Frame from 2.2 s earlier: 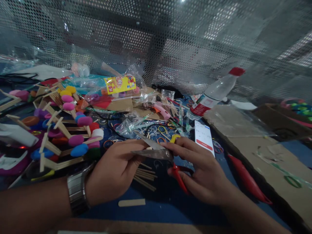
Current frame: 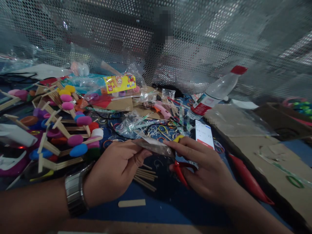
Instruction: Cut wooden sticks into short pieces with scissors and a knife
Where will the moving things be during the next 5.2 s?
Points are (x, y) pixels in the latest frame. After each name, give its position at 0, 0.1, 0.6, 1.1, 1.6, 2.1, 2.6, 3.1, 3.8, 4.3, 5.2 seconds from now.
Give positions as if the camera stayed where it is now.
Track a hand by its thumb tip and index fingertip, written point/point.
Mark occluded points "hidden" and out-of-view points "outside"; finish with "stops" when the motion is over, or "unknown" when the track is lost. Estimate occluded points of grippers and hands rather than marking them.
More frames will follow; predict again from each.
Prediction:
scissors with red and yellow handles: (170, 153) (170, 152) (171, 155) (171, 154) (174, 144) (171, 144) stops
thin wooden stick: (144, 149) (146, 148) (148, 147) (145, 149) (142, 156) hidden hidden hidden hidden hidden hidden
left hand: (147, 149)/(142, 169) (149, 149)/(140, 170) (143, 150)/(147, 164) (146, 149)/(151, 162) (141, 154)/(139, 160) (137, 157)/(141, 160) (136, 158)/(146, 164) (135, 156)/(143, 162) (142, 167)/(146, 171) (141, 164)/(146, 168) (142, 165)/(146, 171)
right hand: (175, 160)/(160, 144) (175, 159)/(160, 144) (175, 166)/(162, 146) (176, 164)/(162, 147) (171, 154)/(166, 136) (170, 154)/(164, 136) (168, 155)/(163, 138) (168, 153)/(163, 135) stops

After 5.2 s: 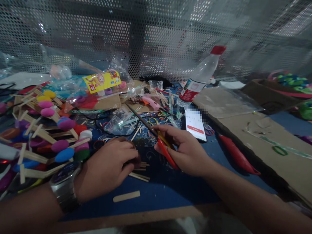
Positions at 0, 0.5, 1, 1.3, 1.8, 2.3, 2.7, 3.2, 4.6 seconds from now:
scissors with red and yellow handles: (156, 135) (158, 136) (159, 137) (152, 140) (152, 139) (175, 153) (191, 164) (195, 165) (192, 157)
left hand: (133, 161)/(138, 166) (132, 163)/(136, 166) (140, 174)/(140, 178) (143, 181)/(140, 182) (144, 187)/(140, 181) (148, 182)/(150, 176) (146, 165)/(140, 177) (137, 156)/(147, 160) (139, 163)/(140, 167)
right hand: (154, 145)/(148, 130) (154, 145)/(148, 133) (155, 146)/(149, 132) (153, 150)/(146, 136) (150, 144)/(146, 133) (178, 158)/(168, 149) (202, 172)/(187, 159) (208, 174)/(192, 160) (150, 112)/(147, 107)

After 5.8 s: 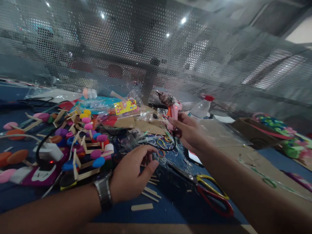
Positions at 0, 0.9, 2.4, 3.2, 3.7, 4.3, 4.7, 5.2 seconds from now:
pink hot glue gun: (172, 112) (184, 139) (197, 146) (195, 147) (191, 148) (189, 148) (188, 147) (187, 136)
short wooden stick piece: hidden hidden (154, 173) (147, 175) (157, 167) (157, 162) stops
left hand: (157, 160)/(158, 153) (155, 157)/(156, 148) (147, 171)/(152, 171) (151, 177)/(155, 177) (152, 167)/(161, 167) (157, 165)/(163, 160) (155, 164)/(159, 158) (150, 166)/(163, 157)
right hand: (167, 117)/(169, 117) (170, 142)/(166, 145) (176, 146)/(179, 150) (174, 148)/(179, 154) (174, 150)/(175, 152) (171, 150)/(170, 152) (171, 149)/(172, 153) (178, 141)/(178, 139)

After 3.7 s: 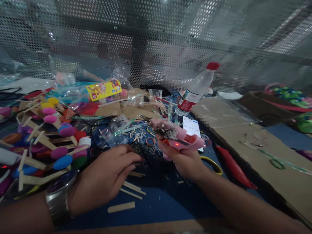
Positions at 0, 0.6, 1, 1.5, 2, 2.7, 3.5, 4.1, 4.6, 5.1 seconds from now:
pink hot glue gun: (177, 138) (175, 138) (175, 136) (174, 122) (152, 112) (137, 125) stops
short wooden stick piece: (136, 163) (134, 159) (132, 156) (132, 157) hidden hidden hidden hidden hidden hidden
clear plastic bag with yellow label: (104, 92) (104, 92) (104, 92) (104, 92) (104, 92) (104, 92) (106, 107) (105, 101) stops
orange bottle cap: hidden hidden hidden hidden hidden hidden hidden (76, 86) (100, 157) (116, 156)
left hand: (131, 164)/(143, 163) (135, 162)/(142, 156) (133, 160)/(138, 153) (128, 163)/(142, 152) (128, 172)/(144, 174) (132, 179)/(141, 182) (133, 184)/(139, 185) (134, 180)/(141, 165) (86, 125)/(112, 140) (122, 139)/(118, 148)
right hand: (156, 142)/(158, 144) (154, 142)/(154, 143) (152, 141)/(156, 144) (164, 129)/(165, 126) (147, 113)/(148, 112) (105, 100)/(102, 101) (88, 106)/(88, 102) (80, 91)/(81, 89) (114, 157)/(106, 170) (88, 95)/(88, 91)

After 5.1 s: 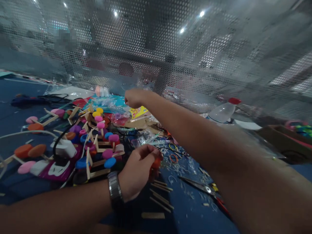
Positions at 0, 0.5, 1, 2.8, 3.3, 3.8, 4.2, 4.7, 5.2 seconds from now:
clear plastic bag with yellow label: (137, 112) (134, 118) (135, 117) (136, 118) (137, 118) (137, 118) (136, 118) (136, 120) (138, 122)
orange bottle cap: (156, 162) (157, 166) (157, 168) (159, 170) stops
left hand: (162, 149)/(157, 156) (166, 150)/(158, 158) (165, 151)/(160, 161) (162, 155)/(161, 163) (162, 155)/(161, 163) (162, 156)/(161, 165) (163, 156)/(162, 164) (166, 155)/(161, 165) (168, 155)/(161, 165)
right hand: (124, 106)/(124, 102) (120, 113)/(120, 109) (126, 111)/(126, 107) (122, 112)/(121, 108) (120, 115)/(119, 111) (120, 116)/(119, 113) (118, 116)/(117, 113) (114, 124)/(114, 123) (118, 129)/(119, 126)

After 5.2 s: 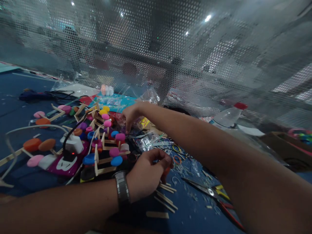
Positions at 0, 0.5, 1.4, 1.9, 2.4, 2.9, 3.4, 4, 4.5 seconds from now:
orange bottle cap: (166, 170) (166, 170) (166, 170) (165, 169) (160, 160) (159, 160) (158, 156) (157, 159) (160, 156)
purple bottle cap: hidden hidden hidden hidden hidden hidden (135, 103) (168, 164) (174, 167)
left hand: (175, 155)/(168, 164) (173, 156)/(169, 164) (174, 156)/(169, 165) (174, 156)/(169, 164) (166, 168)/(167, 158) (165, 167)/(167, 159) (168, 156)/(164, 154) (164, 151)/(157, 146) (168, 152)/(161, 147)
right hand: (123, 127)/(123, 125) (119, 125)/(118, 122) (117, 120)/(117, 119) (119, 111)/(123, 112) unknown

